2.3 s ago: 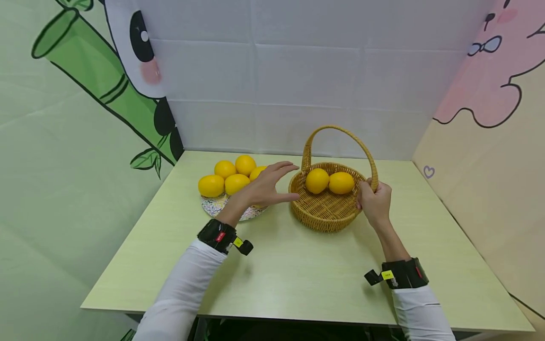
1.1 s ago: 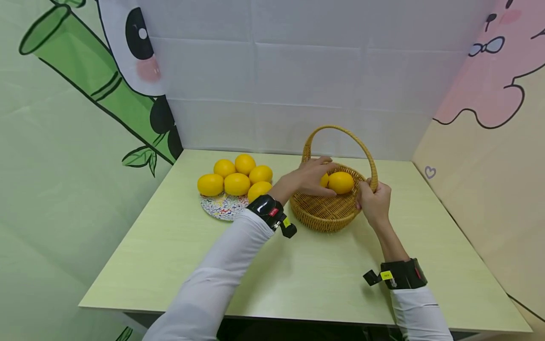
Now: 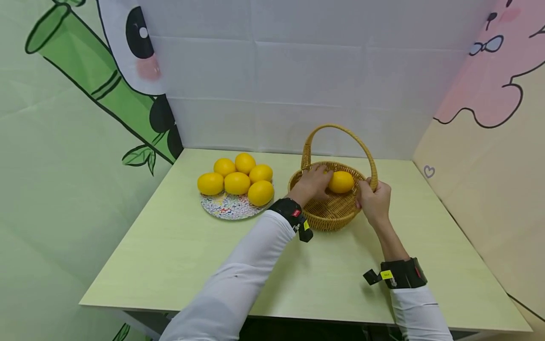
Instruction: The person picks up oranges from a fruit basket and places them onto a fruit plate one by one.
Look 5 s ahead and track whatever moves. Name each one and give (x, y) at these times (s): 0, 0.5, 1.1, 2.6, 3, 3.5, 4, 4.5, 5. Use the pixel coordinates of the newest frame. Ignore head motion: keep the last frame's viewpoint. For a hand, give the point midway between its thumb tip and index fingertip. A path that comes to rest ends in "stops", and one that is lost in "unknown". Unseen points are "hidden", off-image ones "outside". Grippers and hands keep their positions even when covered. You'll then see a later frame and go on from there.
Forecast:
yellow-orange citrus fruit: hidden (317, 181) (318, 184) (281, 165) (259, 176) (242, 193) (241, 204) stops
left hand: (324, 184) (316, 184) (318, 183) (280, 166) (258, 175) (242, 195) (239, 205) stops

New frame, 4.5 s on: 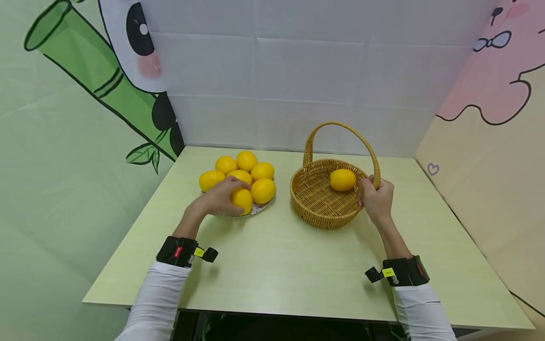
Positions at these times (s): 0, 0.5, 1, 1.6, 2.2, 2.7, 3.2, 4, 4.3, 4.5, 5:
left hand: (239, 200) (240, 198) (240, 200) (240, 198) (241, 193) (265, 181) (306, 176) (337, 173) (336, 174) (335, 176) (334, 179)

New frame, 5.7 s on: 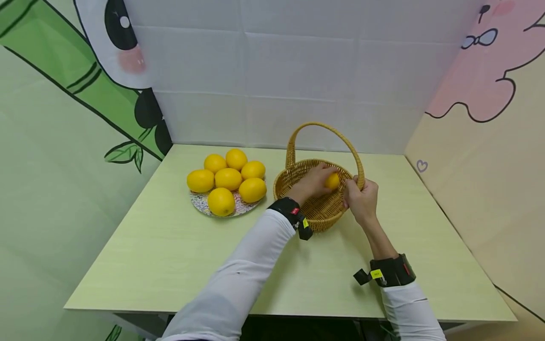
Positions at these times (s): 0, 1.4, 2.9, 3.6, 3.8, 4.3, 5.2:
yellow-orange citrus fruit: (330, 181) (298, 160) (197, 187) (204, 194) stops
wicker basket with handle: (315, 189) (315, 188) (316, 188) (316, 188) (316, 188) (316, 188) (330, 181)
left hand: (327, 180) (294, 159) (196, 181) (201, 188) (201, 190) (205, 190) (239, 186)
right hand: (341, 187) (343, 186) (342, 186) (343, 186) (343, 187) (343, 186) (356, 181)

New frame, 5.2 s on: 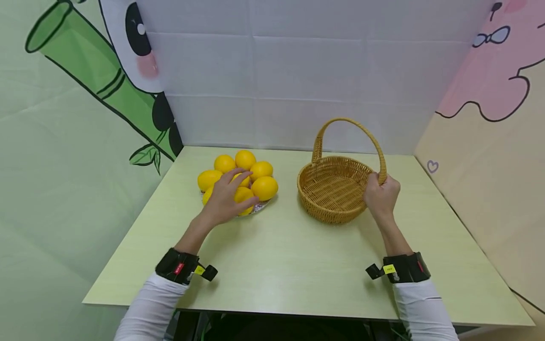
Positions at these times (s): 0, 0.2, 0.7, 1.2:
wicker basket with handle: (339, 182) (345, 180) (354, 176) (357, 175)
left hand: (248, 186) (264, 192) (284, 197) (290, 202)
right hand: (365, 181) (371, 179) (381, 174) (379, 162)

